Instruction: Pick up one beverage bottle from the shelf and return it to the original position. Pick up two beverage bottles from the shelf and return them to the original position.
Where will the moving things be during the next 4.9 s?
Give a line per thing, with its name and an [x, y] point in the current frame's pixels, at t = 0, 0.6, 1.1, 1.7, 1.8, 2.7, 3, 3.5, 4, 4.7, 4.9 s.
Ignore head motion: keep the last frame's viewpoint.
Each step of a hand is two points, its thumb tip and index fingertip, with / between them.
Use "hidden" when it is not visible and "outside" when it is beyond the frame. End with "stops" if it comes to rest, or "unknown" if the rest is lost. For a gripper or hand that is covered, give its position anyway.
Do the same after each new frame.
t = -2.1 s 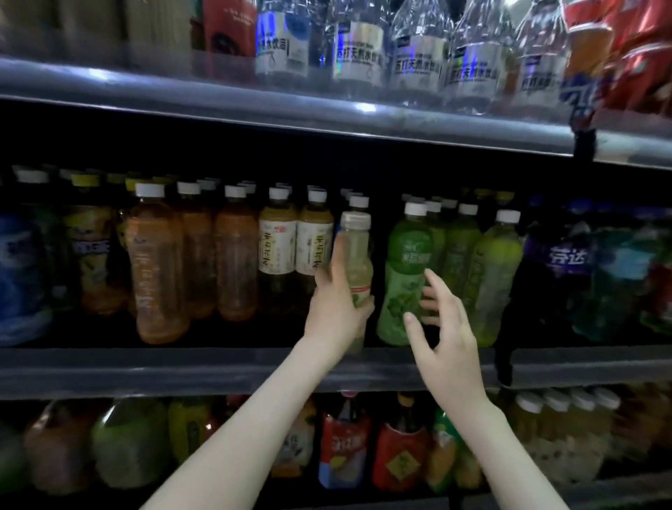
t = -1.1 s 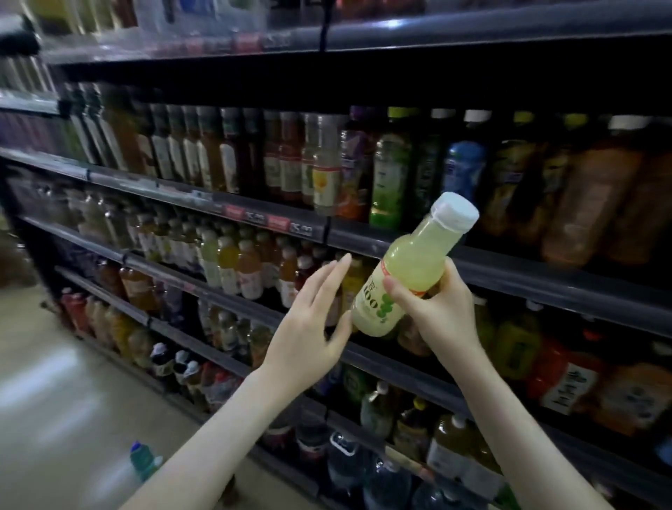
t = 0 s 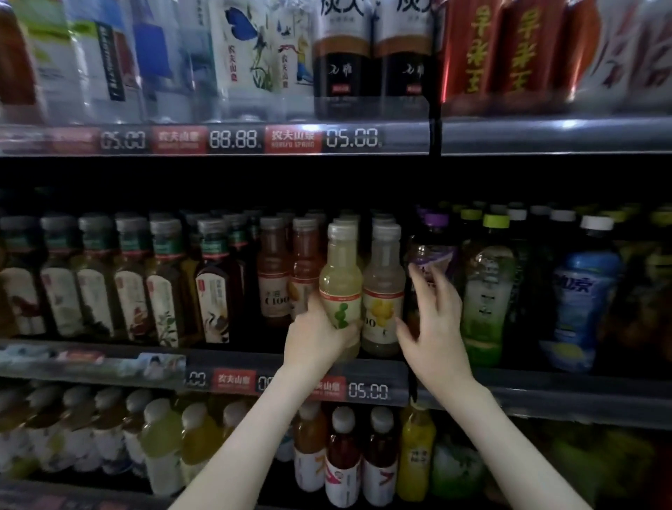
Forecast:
pale lime drink bottle with white cap: [341, 292] [364, 299] hidden hidden hidden hidden hidden hidden hidden hidden hidden
left hand: [360, 321]/[324, 297] [527, 353]/[524, 301] outside outside outside outside outside outside outside outside outside
right hand: [397, 316]/[414, 264] [551, 349]/[574, 294] outside outside outside outside outside outside outside outside outside

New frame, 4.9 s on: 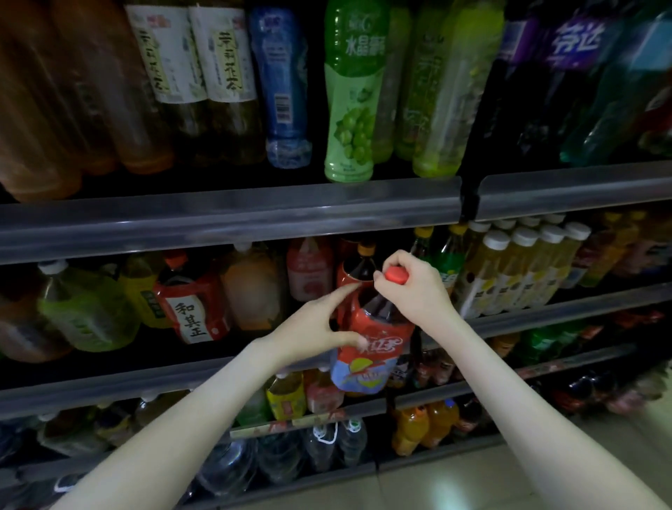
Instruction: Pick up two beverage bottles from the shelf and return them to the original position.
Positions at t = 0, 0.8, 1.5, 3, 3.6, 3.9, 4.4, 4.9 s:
large iced tea bottle with red and blue label and red cap: [374, 336] [432, 333] [373, 304] [416, 349] [356, 430] [351, 429] [373, 418] [336, 390]
red plum drink bottle with yellow cap and diamond label: [357, 276] [370, 309] [298, 330] [361, 285] stops
pink peach drink bottle with white cap: [324, 391] [324, 391] [324, 391] [324, 391] [324, 391] [330, 383] [329, 402] [281, 447]
left hand: [370, 331]/[363, 277] [362, 276]/[346, 263] [283, 279]/[268, 272] [361, 280]/[343, 255] [308, 422]/[312, 399] [323, 382]/[321, 356] [325, 399]/[315, 389] [279, 434]/[267, 430]
right hand: [375, 276]/[389, 282] [444, 273]/[455, 281] [388, 249]/[393, 249] [410, 309]/[418, 311] [354, 409]/[363, 410] [354, 409]/[360, 414] [380, 392]/[385, 400] [345, 371]/[348, 374]

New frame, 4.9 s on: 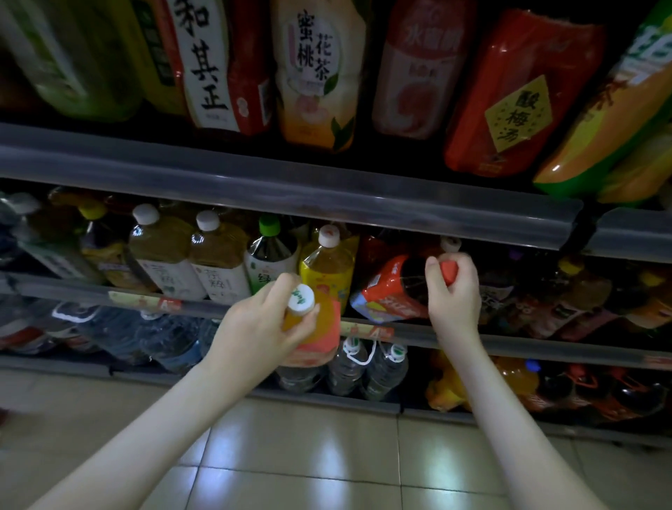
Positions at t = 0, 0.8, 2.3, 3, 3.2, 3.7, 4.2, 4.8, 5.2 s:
large iced tea bottle with red and blue label and red cap: [403, 288] [375, 281] stops
pink peach drink bottle with white cap: [311, 328] [312, 305] [432, 55] [429, 70] stops
orange peach tea bottle with white cap: [319, 72] [319, 72] [319, 72] [307, 106] [310, 119] [317, 125] [334, 98] [257, 211] [237, 351]
red herbal tea bottle with white label and red cap: [218, 58] [218, 58] [218, 58] [218, 58] [218, 58] [238, 54] [240, 54] [230, 55] [230, 55]
left hand: [315, 305]/[297, 292] [320, 263]/[288, 244] [308, 7]/outside [183, 50]/outside [194, 11]/outside outside outside [196, 249]/[184, 107] [221, 399]/[198, 317]
right hand: [430, 259]/[433, 265] [335, 356]/[341, 237] [355, 33]/outside [294, 113]/outside [299, 116]/outside [291, 115]/outside [285, 58]/outside [150, 212]/outside [183, 301]/[217, 269]

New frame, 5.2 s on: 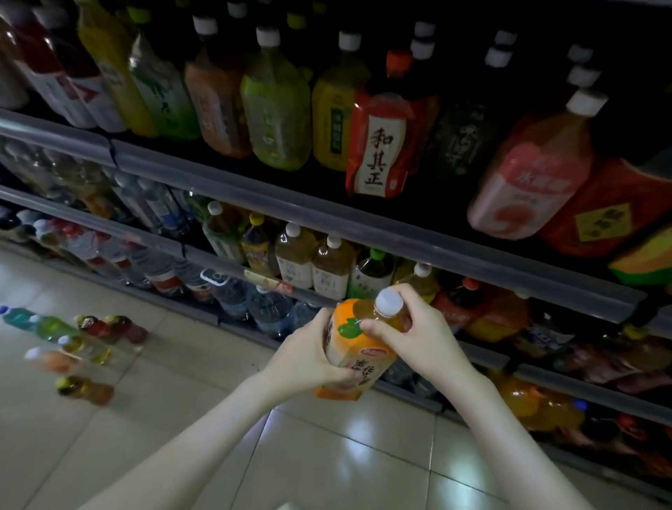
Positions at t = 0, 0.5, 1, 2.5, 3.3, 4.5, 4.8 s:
orange peach tea bottle with white cap: [359, 345] [388, 344] [376, 328] [226, 266] [199, 227] [215, 231] [219, 232]
tea bottle with dark green label and white cap: [226, 233] [226, 233] [226, 233] [223, 232] [128, 249] [52, 120] [128, 107]
left hand: [362, 376]/[348, 323] [368, 286]/[365, 255] [344, 282]/[360, 257] [219, 219]/[216, 211] [129, 232]/[117, 232] [30, 63]/[14, 56] [62, 14]/[85, 23]
right hand: [360, 321]/[378, 305] [394, 320]/[409, 327] [379, 298]/[393, 304] [235, 254]/[241, 256] [199, 213]/[210, 211] [56, 174]/[102, 113] [107, 130]/[163, 78]

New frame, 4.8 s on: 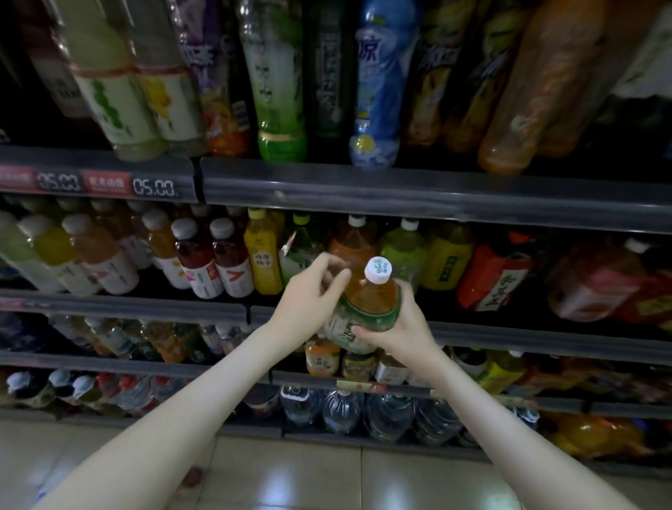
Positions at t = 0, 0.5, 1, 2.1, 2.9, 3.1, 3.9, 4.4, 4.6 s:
red herbal tea bottle with white label and red cap: [496, 276] [496, 276] [496, 276] [496, 276] [502, 285] [506, 285] [515, 290] [477, 337] [466, 328]
tea bottle with dark green label and white cap: [364, 310] [388, 284] [322, 286] [579, 327] [545, 284] [540, 281] [543, 274] stops
left hand: [348, 271]/[348, 267] [367, 303]/[355, 259] [311, 314]/[301, 253] [594, 353]/[545, 295] [536, 263]/[521, 245] [532, 266]/[523, 251] [540, 267]/[543, 251] [439, 275]/[426, 249] [411, 267]/[415, 235]
right hand: [353, 332]/[382, 283] [371, 313]/[402, 260] [311, 317]/[335, 264] [612, 294]/[625, 300] [557, 245]/[572, 236] [538, 286]/[557, 239] [522, 318]/[542, 251] [483, 349]/[494, 303] [467, 338]/[484, 295]

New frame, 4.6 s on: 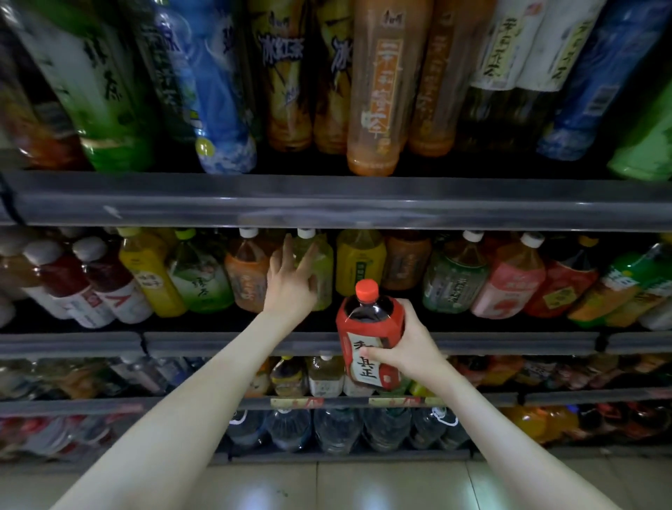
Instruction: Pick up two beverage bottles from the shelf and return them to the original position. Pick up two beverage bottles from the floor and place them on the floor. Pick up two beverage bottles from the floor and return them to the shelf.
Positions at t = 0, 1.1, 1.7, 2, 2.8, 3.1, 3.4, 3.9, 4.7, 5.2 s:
red herbal tea bottle with white label and red cap: [371, 339] [400, 329] [399, 377] [368, 464] outside stops
large lime-green tea bottle with white cap: [312, 268] [315, 287] [324, 367] [299, 491] outside outside stops
left hand: [311, 277]/[315, 243] [306, 289]/[305, 269] [319, 342]/[310, 318] [301, 485]/[294, 454] outside outside outside outside outside outside
right hand: [362, 352]/[381, 304] [384, 342]/[415, 299] [388, 407]/[405, 352] [368, 496]/[371, 437] outside outside outside outside outside outside

